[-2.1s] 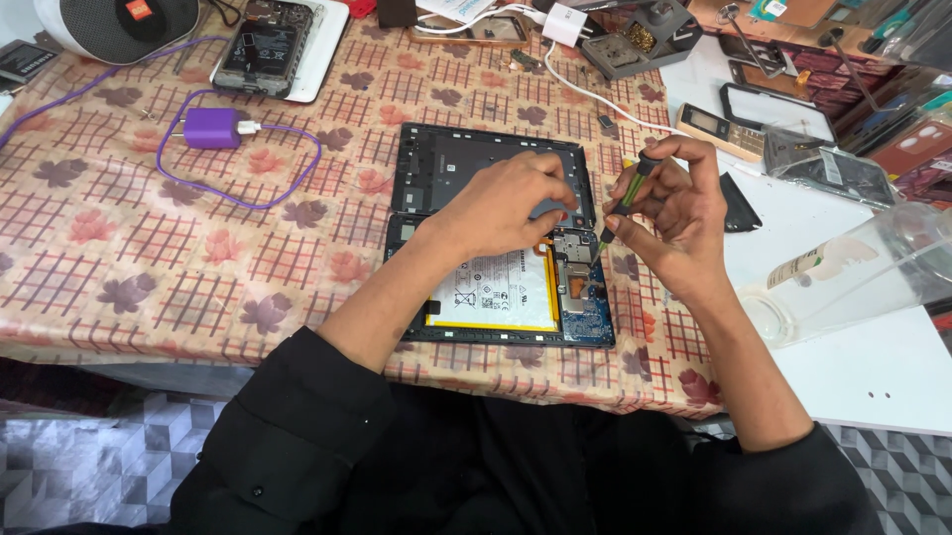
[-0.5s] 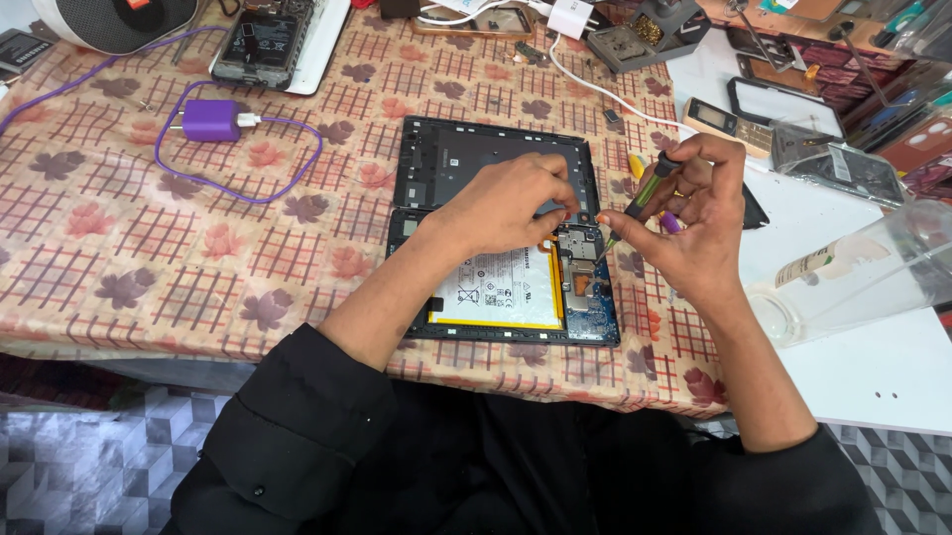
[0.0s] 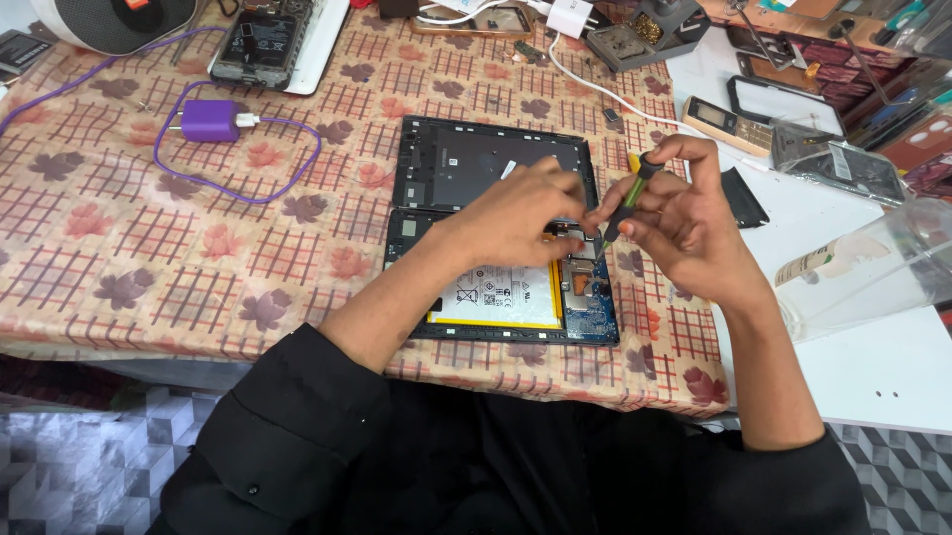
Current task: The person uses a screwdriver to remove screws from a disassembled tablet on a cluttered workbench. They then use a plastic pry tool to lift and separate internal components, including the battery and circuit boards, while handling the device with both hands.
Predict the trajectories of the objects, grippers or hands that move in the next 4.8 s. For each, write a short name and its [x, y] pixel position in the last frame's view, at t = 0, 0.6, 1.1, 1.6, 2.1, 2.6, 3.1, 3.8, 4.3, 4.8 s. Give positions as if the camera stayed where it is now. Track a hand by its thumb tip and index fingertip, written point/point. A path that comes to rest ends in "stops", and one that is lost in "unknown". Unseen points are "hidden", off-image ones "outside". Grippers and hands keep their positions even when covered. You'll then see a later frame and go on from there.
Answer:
green and black screwdriver: [626, 205] [643, 199] [629, 201] [629, 197] [633, 194] [641, 192] [653, 190] [685, 168] [705, 160] [706, 159]
left hand: [574, 254]/[585, 239] [570, 276]/[588, 258] [569, 274]/[585, 258] [571, 274]/[587, 256] [572, 273]/[586, 253] [579, 276]/[594, 255] [580, 272]/[587, 264] [596, 255]/[607, 236] [582, 259]/[597, 238] [590, 259]/[597, 242]
right hand: [618, 227]/[652, 158] [634, 221]/[675, 153] [625, 224]/[663, 149] [625, 212]/[666, 142] [632, 218]/[666, 141] [641, 206]/[682, 138] [644, 203]/[690, 133] [672, 177]/[745, 114] [695, 160]/[784, 106] [694, 158]/[783, 105]

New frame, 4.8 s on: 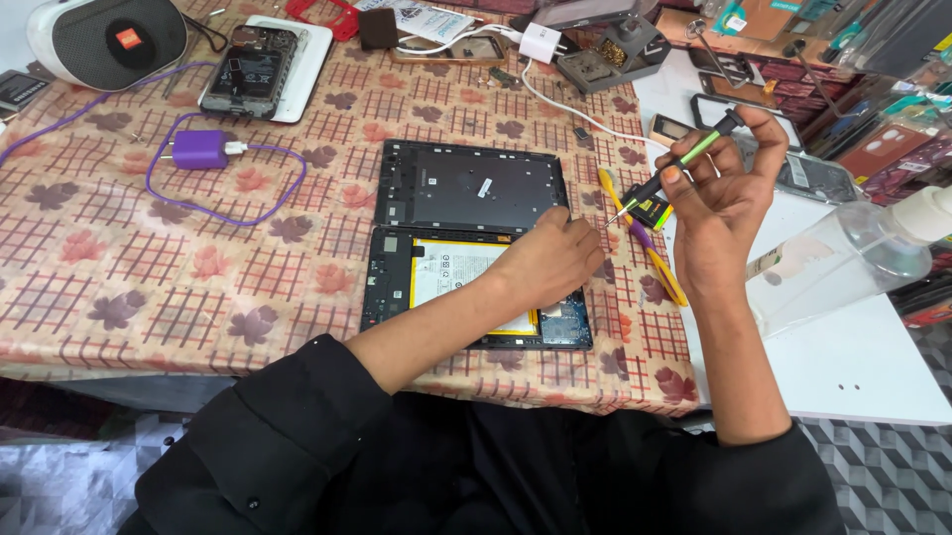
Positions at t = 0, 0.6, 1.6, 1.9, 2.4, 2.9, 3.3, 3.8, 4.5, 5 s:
green and black screwdriver: [672, 171] [678, 168] [683, 163] [682, 165] [684, 164] [683, 164] [632, 193] [598, 209] [597, 209] [606, 207]
left hand: [571, 269]/[578, 252] [558, 275]/[573, 249] [571, 281]/[585, 269] [575, 280]/[586, 269] [558, 267]/[575, 252] [556, 273]/[564, 252] stops
right hand: [661, 170]/[738, 119] [666, 170]/[742, 120] [677, 167]/[752, 122] [674, 166]/[747, 120] [676, 166]/[748, 121] [675, 168]/[747, 119] [608, 197]/[671, 137] [576, 219]/[628, 157] [595, 224]/[624, 162] [612, 212]/[647, 147]

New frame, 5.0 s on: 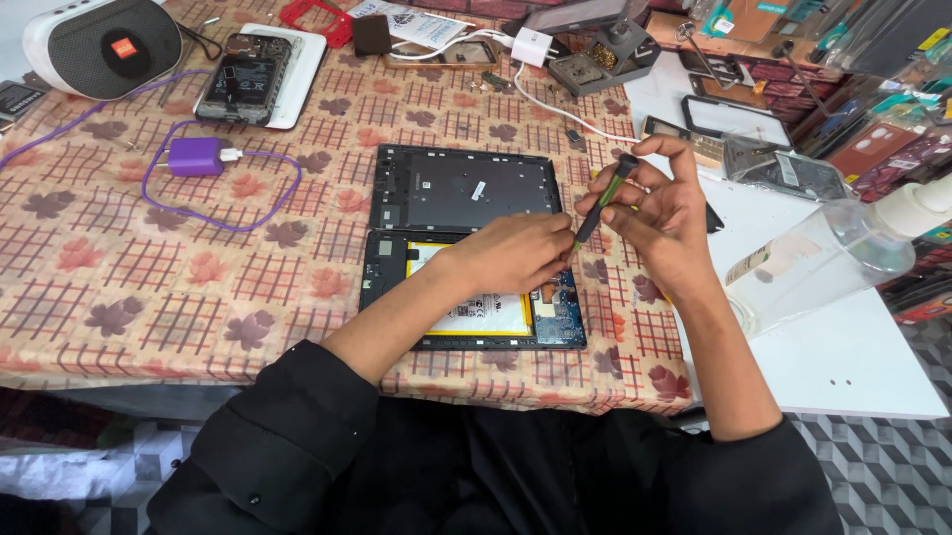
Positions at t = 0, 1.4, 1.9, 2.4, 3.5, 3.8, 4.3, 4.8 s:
green and black screwdriver: [599, 208] [617, 202] [572, 264] [576, 238] [572, 238] [573, 249] [575, 246] [571, 232]
opened tablet with battery: [473, 290] [473, 290] [474, 291] [468, 274] [492, 314] [492, 327] [475, 298] [463, 276]
black tablet back cover: [467, 190] [467, 190] [467, 190] [467, 190] [467, 190] [467, 190] [467, 190] [436, 157]
left hand: [563, 268]/[554, 257] [486, 158]/[482, 150] [468, 154]/[468, 149] [455, 211]/[456, 196] [461, 301]/[458, 257] [460, 316]/[512, 252] [471, 285]/[450, 231] [463, 198]/[451, 176]
right hand: [605, 212]/[638, 148] [585, 217]/[582, 185] [569, 337]/[544, 230] [548, 258]/[563, 212] [555, 245]/[548, 232] [552, 267]/[531, 228] [555, 314]/[542, 212] [545, 297]/[555, 190]

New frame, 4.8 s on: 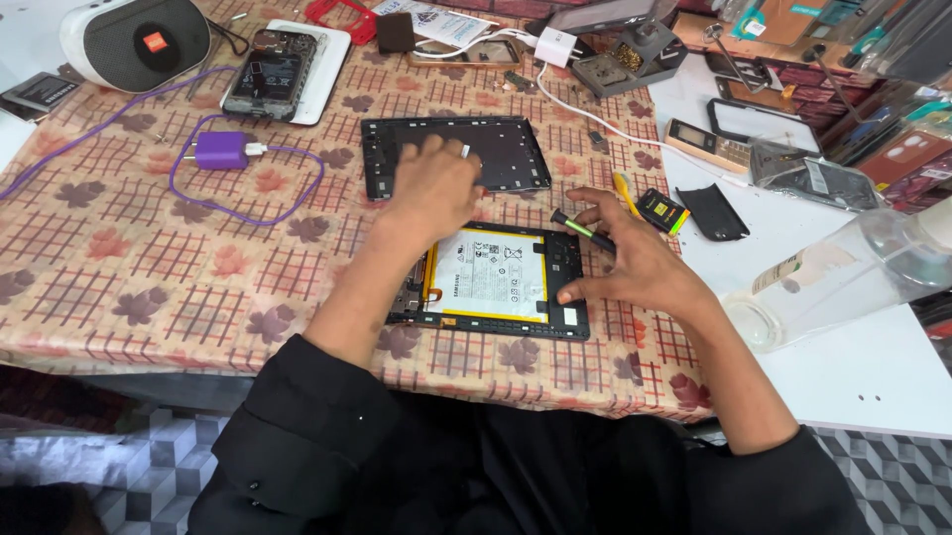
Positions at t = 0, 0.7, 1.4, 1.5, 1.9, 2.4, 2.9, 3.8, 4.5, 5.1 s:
green and black screwdriver: [589, 235] [590, 211] [585, 171] [586, 173] [591, 174] [585, 178] [584, 172] [585, 174] [585, 175] [615, 153]
black tablet back cover: [455, 156] [470, 178] stops
left hand: [480, 198]/[470, 175] [498, 228]/[490, 218] [540, 235]/[539, 232] [542, 236]/[540, 233] [537, 231]/[538, 230] [537, 230]/[538, 229] [536, 230]/[538, 229] [537, 231]/[540, 230] [537, 230]/[540, 229] [546, 221]/[546, 215]
right hand: [561, 300]/[574, 193] [609, 234]/[593, 173] [567, 179]/[620, 119] [570, 184]/[620, 126] [571, 184]/[626, 122] [564, 188]/[616, 134] [574, 186]/[613, 122] [584, 188]/[613, 122] [576, 192]/[614, 122] [612, 174]/[664, 101]

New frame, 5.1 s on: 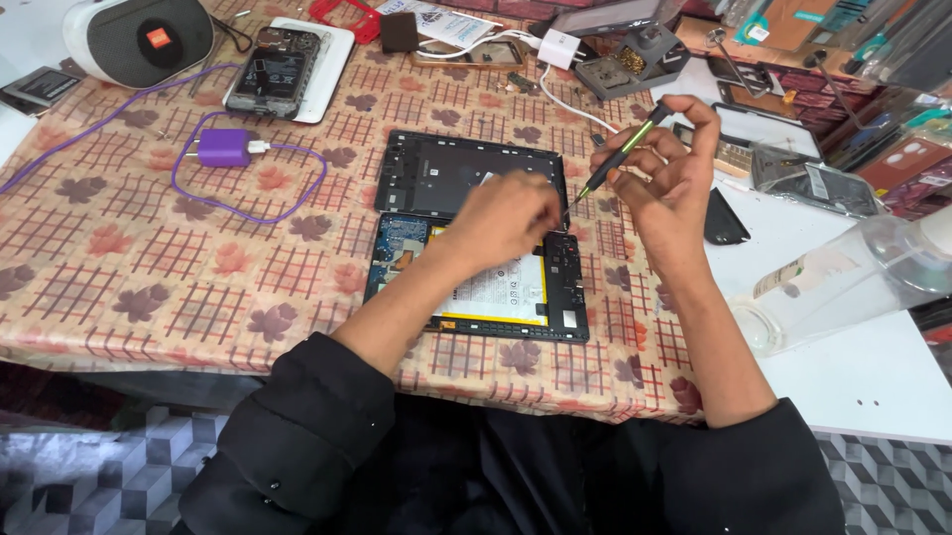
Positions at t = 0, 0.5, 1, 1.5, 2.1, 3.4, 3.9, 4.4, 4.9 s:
green and black screwdriver: [617, 156] [603, 187] [606, 191] [603, 194] [606, 191] [605, 200] [644, 168] [640, 177] [597, 200]
left hand: [547, 223]/[547, 217] [521, 172]/[525, 159] [544, 208]/[548, 199] [547, 222]/[552, 219] [547, 228]/[551, 224] [569, 260]/[566, 252] [569, 255]/[572, 249] [544, 227]/[551, 209] [497, 181]/[497, 156]
right hand: [614, 177]/[667, 105] [584, 205]/[627, 133] [588, 209]/[632, 136] [584, 209]/[629, 139] [586, 208]/[632, 136] [617, 208]/[629, 144] [651, 171]/[701, 108] [636, 172]/[686, 113] [585, 199]/[621, 143]

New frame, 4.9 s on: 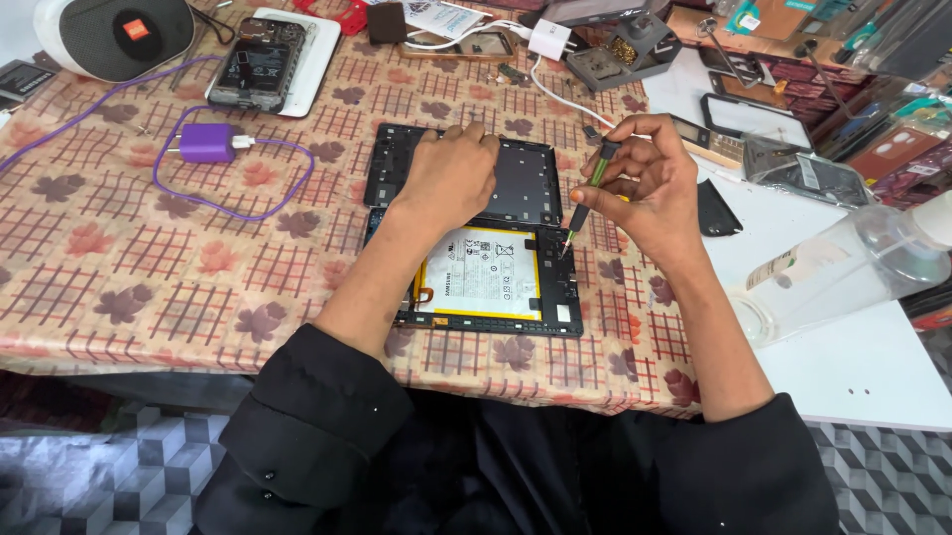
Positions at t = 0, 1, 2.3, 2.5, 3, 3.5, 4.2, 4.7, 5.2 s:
green and black screwdriver: [589, 193] [571, 200] [579, 197] [580, 198] [586, 200] [618, 202] [604, 204] [602, 205] [597, 206]
left hand: [489, 175]/[488, 149] [512, 189]/[513, 182] [545, 253]/[549, 243] [549, 257]/[550, 245] [554, 260]/[551, 248] [563, 252]/[557, 244] [556, 253]/[561, 244] [551, 256]/[558, 248] [556, 248]/[558, 241]
right hand: [578, 192]/[613, 135] [569, 215]/[589, 158] [578, 217]/[593, 151] [588, 215]/[602, 150] [594, 209]/[609, 147] [620, 210]/[648, 148] [604, 215]/[630, 149] [602, 214]/[628, 152] [590, 208]/[627, 149]

